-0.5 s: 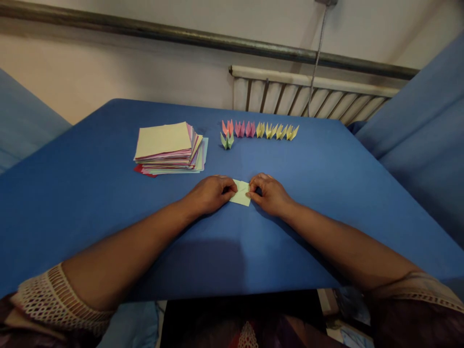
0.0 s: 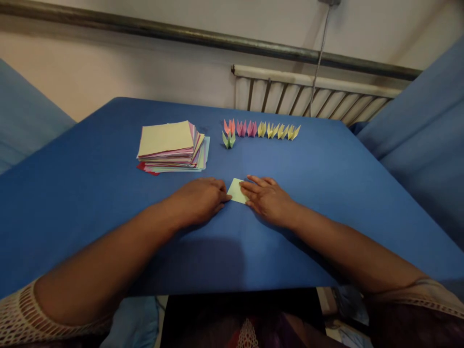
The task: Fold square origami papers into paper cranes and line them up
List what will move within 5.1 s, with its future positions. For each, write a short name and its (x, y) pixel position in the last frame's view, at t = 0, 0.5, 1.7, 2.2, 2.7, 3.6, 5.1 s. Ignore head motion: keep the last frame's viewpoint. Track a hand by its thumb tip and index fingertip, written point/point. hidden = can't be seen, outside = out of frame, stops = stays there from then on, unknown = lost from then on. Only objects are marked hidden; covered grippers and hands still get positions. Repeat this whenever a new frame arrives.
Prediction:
light green folded origami paper: (238, 191) (240, 191) (242, 186) (245, 189) (243, 189) (244, 185) (245, 184)
left hand: (225, 205)/(229, 206) (235, 189)/(228, 184) (244, 182)/(237, 179) (242, 186)/(239, 182) (240, 201)/(239, 203) (239, 190)/(238, 193) (239, 207)/(245, 194)
right hand: (248, 201)/(237, 193) (246, 194)/(240, 192) (245, 185)/(250, 184) (251, 191)/(250, 173) (245, 201)/(246, 198) (250, 192)/(251, 194) (255, 201)/(246, 195)

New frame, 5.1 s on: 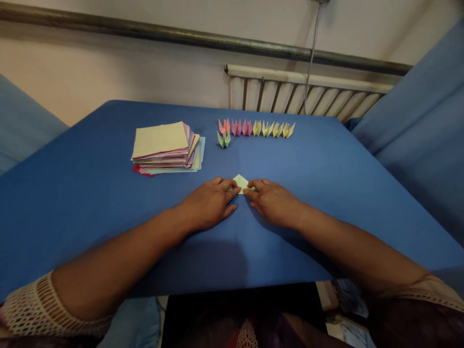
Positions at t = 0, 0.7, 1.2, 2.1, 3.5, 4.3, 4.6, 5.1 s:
light green folded origami paper: (241, 184) (242, 185) (239, 185) (240, 184) (240, 180) (238, 172) stops
left hand: (235, 207)/(242, 194) (238, 192)/(236, 192) (240, 192)/(235, 179) (241, 183)/(233, 170) (238, 180)/(235, 162) (238, 185)/(235, 164) stops
right hand: (252, 200)/(243, 195) (249, 185)/(246, 178) (246, 191)/(241, 175) (238, 193)/(241, 189) (247, 171)/(245, 182) (248, 177)/(245, 180) stops

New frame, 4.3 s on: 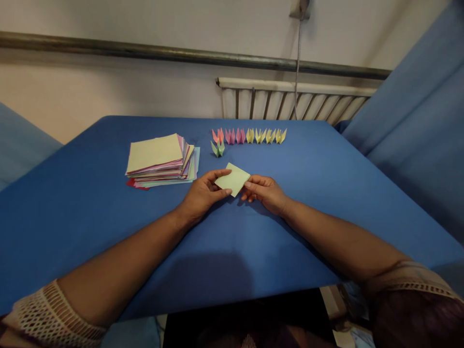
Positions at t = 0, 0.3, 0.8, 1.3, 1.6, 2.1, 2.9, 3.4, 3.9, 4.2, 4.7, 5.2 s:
light green folded origami paper: (233, 180) (234, 180) (234, 182) (239, 185) (242, 185) (237, 188) (237, 187) (235, 192) (236, 189) (236, 189) (237, 193) (238, 189)
left hand: (234, 193)/(230, 173) (234, 191)/(232, 174) (235, 193)/(232, 175) (240, 200)/(239, 181) (246, 202)/(237, 181) (235, 188)/(230, 184) (231, 183)/(230, 175) (232, 185)/(228, 178) (227, 183)/(225, 183) (226, 183)/(223, 184) (236, 195)/(231, 187) (235, 190)/(231, 186)
right hand: (243, 185)/(241, 188) (243, 183)/(241, 187) (243, 185)/(242, 185) (241, 187)/(244, 185) (241, 188)/(247, 186) (241, 190)/(242, 180) (244, 185)/(237, 177) (243, 192)/(232, 177) (244, 189)/(233, 180) (245, 187)/(235, 185) (242, 188)/(242, 186) (240, 190)/(244, 180)

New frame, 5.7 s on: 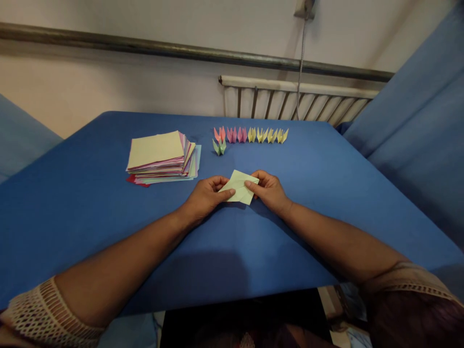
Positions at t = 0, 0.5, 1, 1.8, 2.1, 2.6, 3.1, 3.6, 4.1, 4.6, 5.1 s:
light green folded origami paper: (239, 188) (238, 198) (229, 215) (235, 206) stops
left hand: (240, 193)/(235, 188) (240, 192)/(232, 182) (241, 206)/(239, 197) (243, 206)/(242, 199) (242, 203)/(240, 198) (243, 206)/(236, 203) (240, 201)/(235, 205) (242, 201)/(237, 205) (243, 198)/(239, 200) stops
right hand: (244, 182)/(249, 185) (237, 196)/(243, 196) (238, 192)/(244, 194) (260, 191)/(256, 191) (258, 206)/(245, 205) (260, 206)/(245, 203) (260, 207)/(245, 202) (260, 205)/(246, 201) stops

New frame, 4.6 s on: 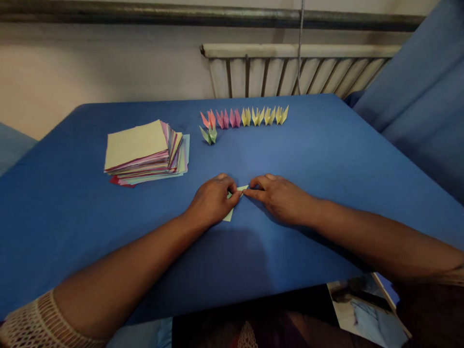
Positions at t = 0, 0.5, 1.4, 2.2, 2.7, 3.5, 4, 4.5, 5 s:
left hand: (239, 193)/(235, 195) (239, 192)/(236, 194) (241, 194)/(237, 192) (238, 192)/(236, 193) (239, 198)/(238, 197) (238, 200)/(239, 198) (238, 200)/(239, 198) (237, 200)/(238, 199) (234, 201)/(238, 200)
right hand: (258, 198)/(242, 194) (260, 195)/(245, 192) (260, 199)/(244, 194) (258, 200)/(243, 193) (253, 198)/(247, 184) (250, 203)/(245, 188) (249, 202)/(242, 183) (254, 196)/(252, 184) (248, 206)/(242, 187)

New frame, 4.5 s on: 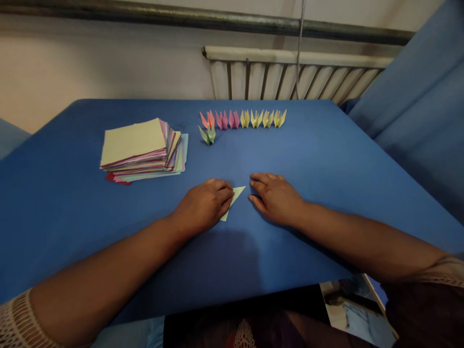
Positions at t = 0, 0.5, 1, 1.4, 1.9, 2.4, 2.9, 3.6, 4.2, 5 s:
light green folded origami paper: (232, 201) (231, 202) (229, 203) (229, 202) (227, 203) (229, 202) (230, 203) (229, 202) (228, 204) (220, 206)
left hand: (234, 200)/(234, 199) (231, 202)/(234, 200) (229, 202)/(234, 200) (228, 203)/(233, 201) (230, 198)/(230, 194) (232, 194)/(230, 195) (233, 200)/(233, 199) (230, 200)/(231, 202) (226, 202)/(232, 203) (219, 202)/(214, 188)
right hand: (251, 197)/(249, 185) (244, 207)/(239, 188) (244, 208)/(236, 189) (247, 200)/(246, 182) (246, 205)/(233, 195) (246, 205)/(236, 194) (241, 212)/(233, 189) (241, 210)/(238, 188) (236, 205)/(237, 187) (231, 196)/(233, 189)

